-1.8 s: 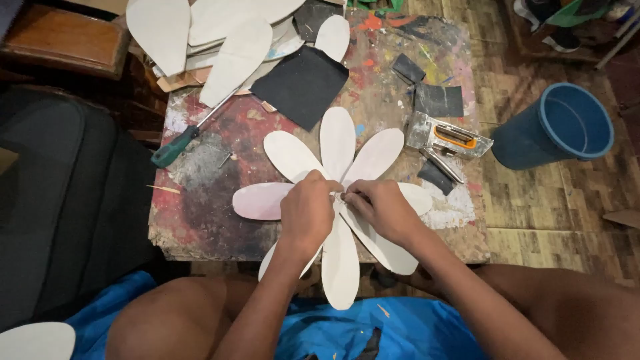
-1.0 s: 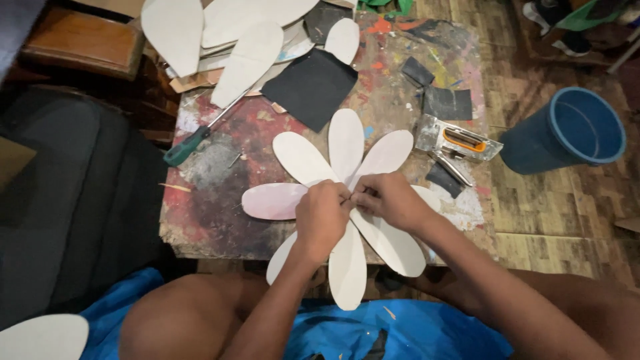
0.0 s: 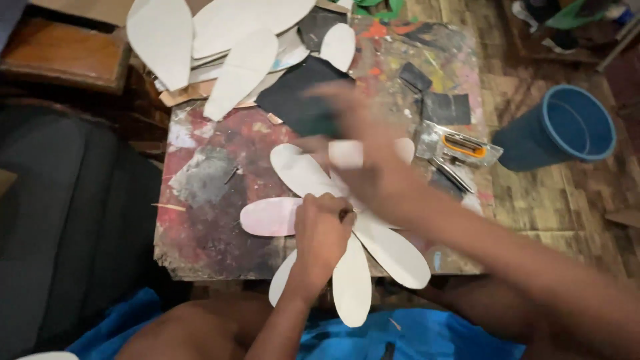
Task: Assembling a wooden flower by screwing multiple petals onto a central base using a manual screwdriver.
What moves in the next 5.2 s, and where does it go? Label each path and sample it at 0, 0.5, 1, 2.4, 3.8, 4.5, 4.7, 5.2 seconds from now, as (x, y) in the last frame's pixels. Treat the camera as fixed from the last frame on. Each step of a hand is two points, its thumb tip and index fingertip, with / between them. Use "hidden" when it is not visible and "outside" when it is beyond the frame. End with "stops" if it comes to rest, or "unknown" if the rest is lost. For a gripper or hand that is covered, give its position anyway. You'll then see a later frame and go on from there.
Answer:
green-handled screwdriver: (322, 122) (419, 180) (420, 181) (401, 185) (391, 186) (416, 179) (411, 186) (433, 192)
left hand: (348, 214)/(349, 216) (352, 214)/(351, 219) (351, 217)/(345, 227) (357, 222)/(359, 199) (345, 216)/(338, 224) (357, 212)/(355, 206) (360, 215)/(358, 210) (356, 216)/(351, 214)
right hand: (315, 151)/(304, 100) (451, 174)/(465, 147) (457, 172)/(471, 146) (404, 161)/(467, 173) (397, 188)/(434, 162) (432, 174)/(440, 149) (413, 157)/(449, 151) (456, 197)/(442, 188)

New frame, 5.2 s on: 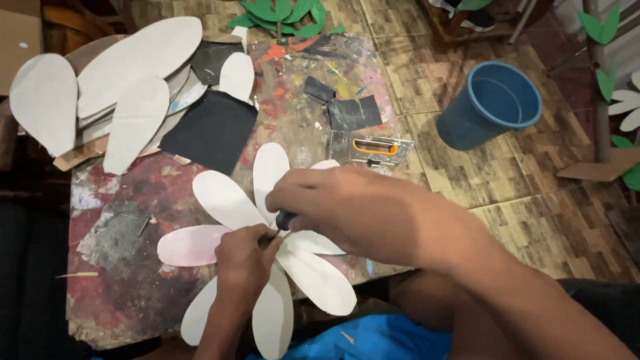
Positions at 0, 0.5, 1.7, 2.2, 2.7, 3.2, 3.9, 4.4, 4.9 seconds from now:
green-handled screwdriver: (285, 219) (267, 212) (237, 218) (242, 227) (247, 236) (274, 208) (267, 206) (273, 206) (252, 212)
left hand: (279, 240)/(276, 238) (278, 237)/(268, 252) (272, 239)/(272, 246) (272, 238)/(269, 247) (274, 240)/(270, 246) (277, 241)/(274, 244) (272, 253)/(268, 231) (271, 250)/(267, 228) (270, 253)/(266, 235)
right hand: (296, 223)/(278, 218) (226, 218)/(303, 211) (257, 233)/(256, 217) (214, 212)/(267, 200) (267, 228)/(255, 227) (247, 183)/(257, 164) (292, 193)/(274, 174) (260, 187)/(325, 175) (269, 201)/(251, 172)

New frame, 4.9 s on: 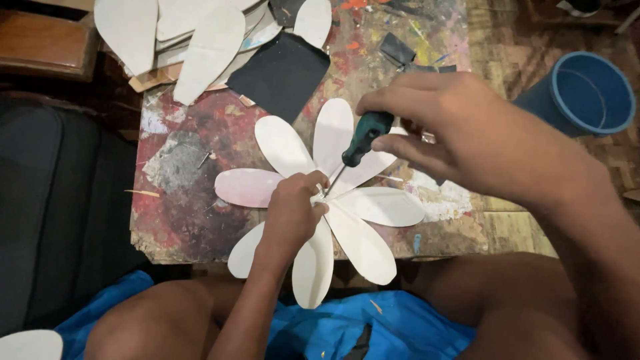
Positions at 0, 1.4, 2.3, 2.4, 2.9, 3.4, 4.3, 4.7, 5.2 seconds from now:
green-handled screwdriver: (352, 157) (335, 190) (352, 179) (346, 183) (360, 169) (332, 185) (353, 172) (363, 176) (360, 169)
left hand: (324, 210)/(324, 192) (321, 205)/(325, 193) (324, 204)/(327, 190) (324, 204)/(326, 191) (323, 204)/(326, 188) (324, 205)/(315, 205) (326, 200)/(324, 187) (324, 200)/(327, 190) (323, 200)/(325, 181)
right hand: (374, 149)/(360, 115) (369, 203)/(338, 181) (350, 168)/(415, 160) (338, 167)/(403, 168) (373, 168)/(408, 126) (345, 195)/(343, 171) (381, 175)/(361, 138) (359, 149)/(419, 158) (389, 168)/(386, 129)

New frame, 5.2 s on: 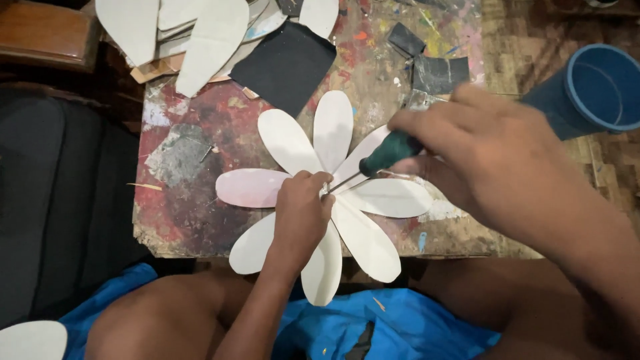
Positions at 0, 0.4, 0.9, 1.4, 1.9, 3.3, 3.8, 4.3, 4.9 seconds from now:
right hand: (399, 165)/(396, 124) (374, 154)/(427, 142) (385, 165)/(424, 127) (420, 147)/(394, 118) (372, 151)/(412, 119) (367, 163)/(411, 142) (363, 136)/(441, 137) (361, 171)/(407, 154) (383, 156)/(376, 129)

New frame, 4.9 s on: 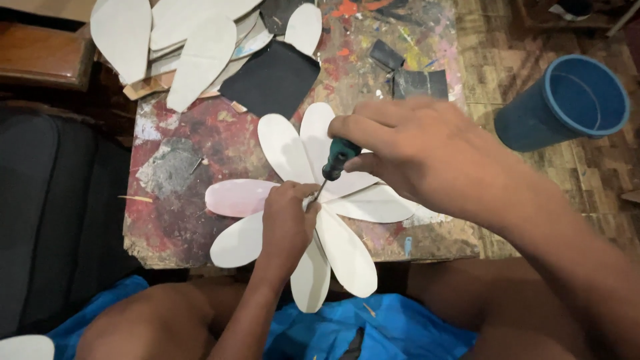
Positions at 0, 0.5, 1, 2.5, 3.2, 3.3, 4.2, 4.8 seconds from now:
green-handled screwdriver: (332, 171) (337, 173) (345, 173) (348, 182) (351, 171) (345, 171) (351, 168) (362, 167)
right hand: (352, 165)/(343, 140) (334, 162)/(336, 132) (348, 171)/(379, 152) (345, 232)/(364, 201) (362, 186)/(368, 170) (350, 190)/(360, 173) (377, 162)/(356, 164) (362, 173)/(354, 169)

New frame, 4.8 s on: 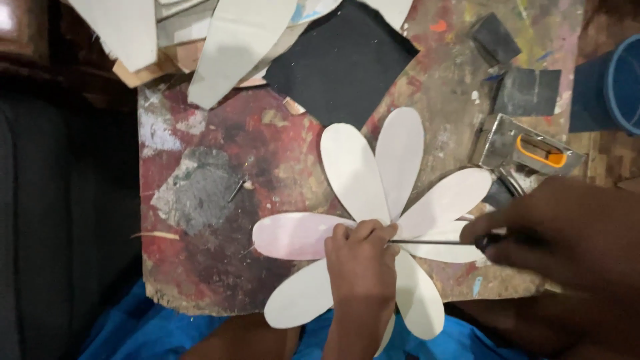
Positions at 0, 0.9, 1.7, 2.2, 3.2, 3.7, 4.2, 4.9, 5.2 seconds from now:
green-handled screwdriver: (482, 242) (483, 246) (510, 266) (518, 289) outside (542, 171) (524, 146) (556, 271) (520, 270)
white wooden petal flower: (385, 240) (386, 238) (386, 243) (387, 247) (388, 246) (395, 250) (389, 245) (384, 244) (383, 244)
metal and orange staple gun: (528, 150) (528, 150) (528, 150) (528, 150) (528, 150) (525, 151) (525, 119) outside outside
gray rectangular sandpaper piece: (527, 92) (527, 92) (527, 92) (527, 92) (527, 92) (527, 92) (556, 88) outside outside
small dark folded sandpaper piece: (494, 40) (494, 40) (494, 40) (494, 40) (494, 40) (494, 40) (507, 44) outside outside
left hand: (393, 244)/(397, 227) (391, 248)/(395, 228) (394, 253)/(391, 235) (396, 254)/(391, 233) (396, 254)/(391, 230) (404, 260)/(393, 233) (399, 255)/(388, 227) (394, 258)/(384, 223) (393, 255)/(384, 225)
right hand: (487, 256)/(465, 238) (504, 267)/(465, 256) (613, 260)/(563, 233) (534, 283)/(554, 251) outside (522, 195)/(534, 155) (509, 165)/(537, 138) (636, 260)/(614, 215) (574, 262)/(557, 223)

